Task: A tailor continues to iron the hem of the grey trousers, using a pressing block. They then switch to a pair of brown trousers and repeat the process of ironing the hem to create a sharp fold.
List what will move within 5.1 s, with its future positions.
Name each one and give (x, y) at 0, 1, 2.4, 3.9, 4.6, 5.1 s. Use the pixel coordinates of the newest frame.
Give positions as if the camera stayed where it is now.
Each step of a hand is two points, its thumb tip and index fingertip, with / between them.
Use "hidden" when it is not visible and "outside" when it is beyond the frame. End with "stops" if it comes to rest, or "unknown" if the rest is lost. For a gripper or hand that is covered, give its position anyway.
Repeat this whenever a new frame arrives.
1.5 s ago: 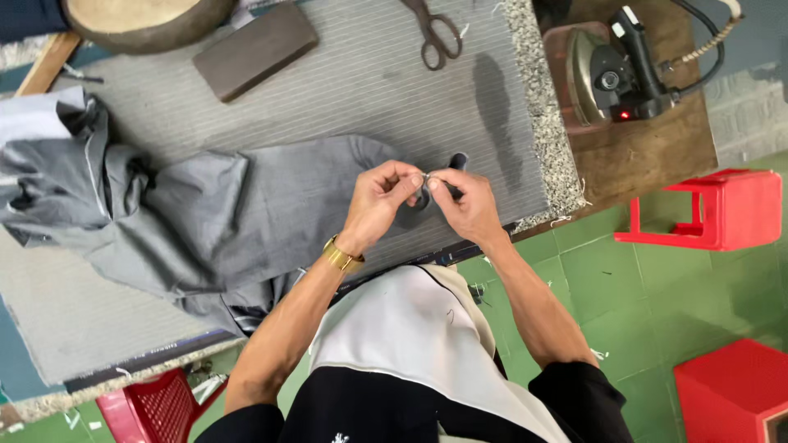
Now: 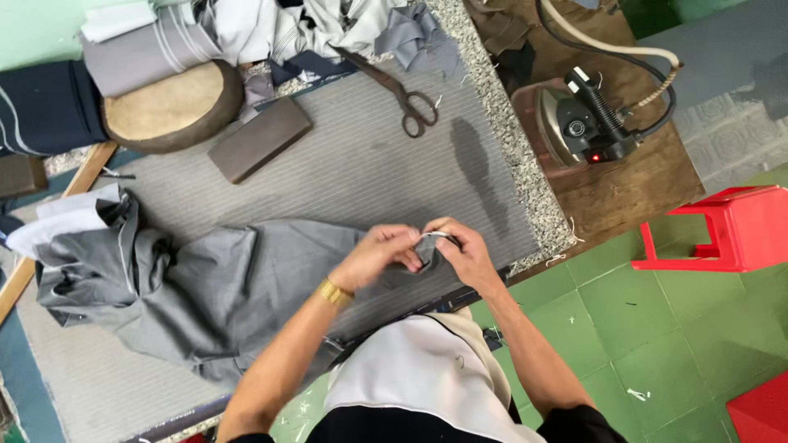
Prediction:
dark grey trousers: (215, 289) (247, 254) (190, 295) (222, 279) (236, 295) (228, 294)
large tailor's scissors: (394, 89) (324, 111) (290, 264) (342, 126) stops
left hand: (419, 236)/(421, 244) (323, 96)/(324, 91) (370, 277)/(354, 270) (421, 219)/(422, 223) (462, 255)/(459, 257) (459, 230)/(460, 235)
right hand: (436, 237)/(435, 244) (435, 231)/(426, 237) (414, 274)/(413, 279) (431, 221)/(432, 228) (482, 254)/(486, 251) (470, 253)/(467, 251)

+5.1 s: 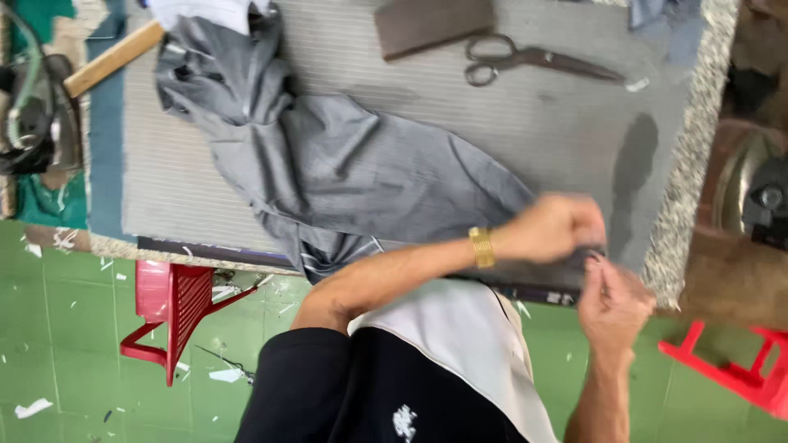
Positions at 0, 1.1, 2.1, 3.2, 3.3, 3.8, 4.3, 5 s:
dark grey trousers: (332, 166) (340, 154) (331, 150) (334, 153) (327, 158) (351, 165) (368, 190) (390, 205)
left hand: (602, 234)/(600, 240) (509, 196)/(512, 194) (488, 170)/(513, 163) (458, 144)/(458, 144) (452, 144)/(456, 133) (227, 102)/(221, 124) (303, 168)/(305, 155) (343, 203)/(315, 187)
right hand: (595, 262)/(590, 258) (519, 213)/(518, 209) (488, 204)/(501, 181) (510, 232)/(513, 229) (513, 233)/(517, 229) (505, 246)/(507, 243) (513, 207)/(522, 190) (486, 174)/(484, 157)

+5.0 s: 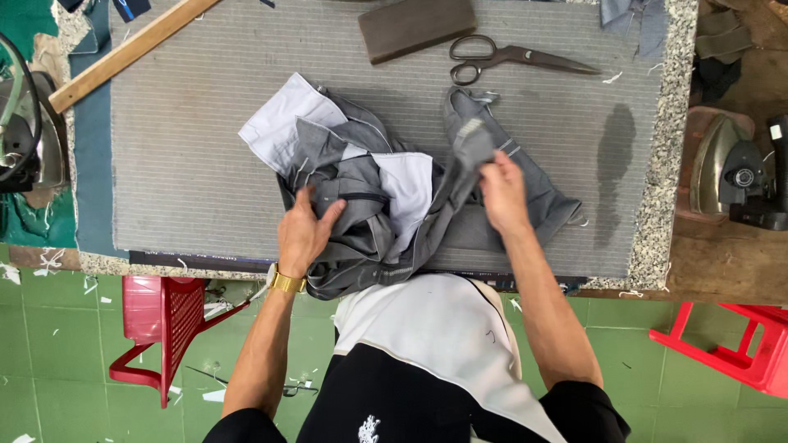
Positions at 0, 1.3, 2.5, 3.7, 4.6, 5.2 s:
dark grey trousers: (388, 203) (419, 178) (433, 163) (433, 198) (414, 193) (405, 192)
left hand: (343, 202)/(313, 188) (323, 242)/(336, 222) (462, 183)/(456, 176) (439, 186)/(438, 187) (397, 185)/(393, 168) (291, 160)/(298, 155)
right hand: (478, 168)/(475, 152) (576, 193)/(574, 183) (621, 197)/(621, 183) (669, 131)/(640, 159) (656, 140)/(616, 137) (536, 233)/(542, 224)

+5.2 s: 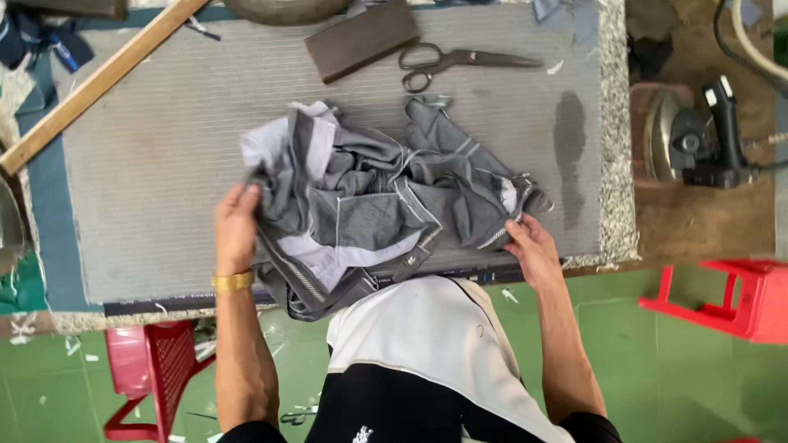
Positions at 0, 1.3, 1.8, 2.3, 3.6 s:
dark grey trousers: (376, 203) hidden outside hidden hidden
left hand: (258, 187)/(264, 181) (452, 248)/(458, 246) (472, 243)/(473, 238) (459, 270)/(458, 260) outside

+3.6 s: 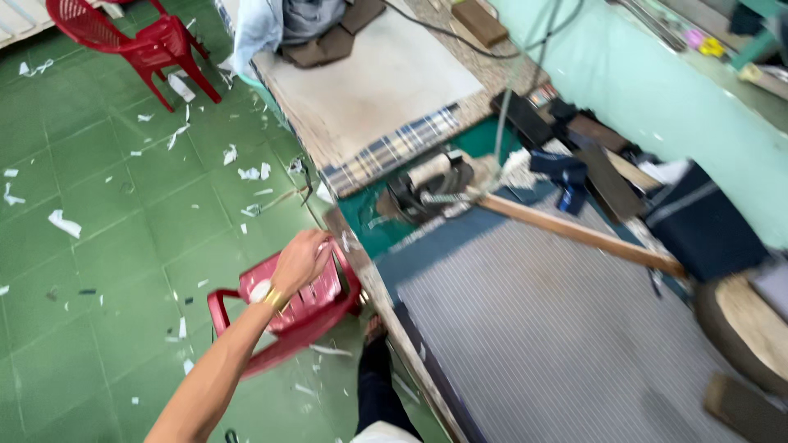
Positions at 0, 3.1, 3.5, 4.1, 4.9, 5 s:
light grey trousers: (277, 22) outside (645, 389) (640, 402) (659, 410) (668, 417)

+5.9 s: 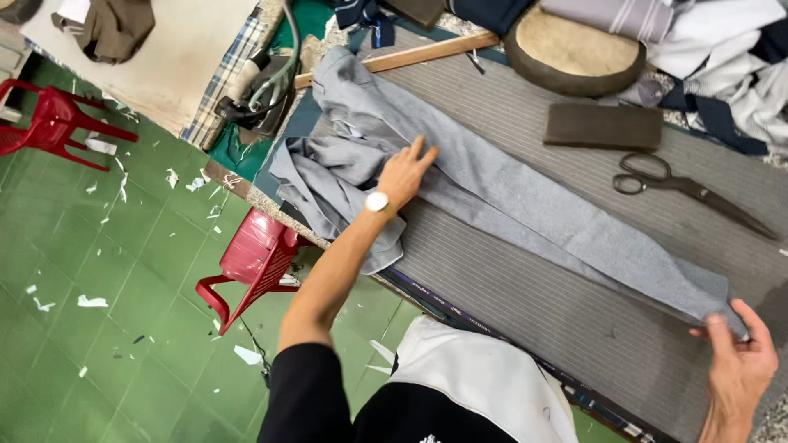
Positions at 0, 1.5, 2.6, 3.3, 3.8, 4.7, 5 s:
light grey trousers: (449, 172) (431, 202) (430, 209) stops
steam iron with black handle: outside outside outside outside outside (679, 283) (681, 268)
left hand: (416, 165)/(432, 149) (522, 250)/(531, 225) (601, 310)/(612, 269) (673, 333)/(684, 288) (526, 288)/(510, 246) (535, 256)/(537, 209) (535, 256)/(538, 209)
right hand: (712, 314)/(731, 302) (652, 327)/(671, 325) (623, 279)/(652, 251) outside outside (682, 244)/(707, 250) (691, 225)/(711, 241)

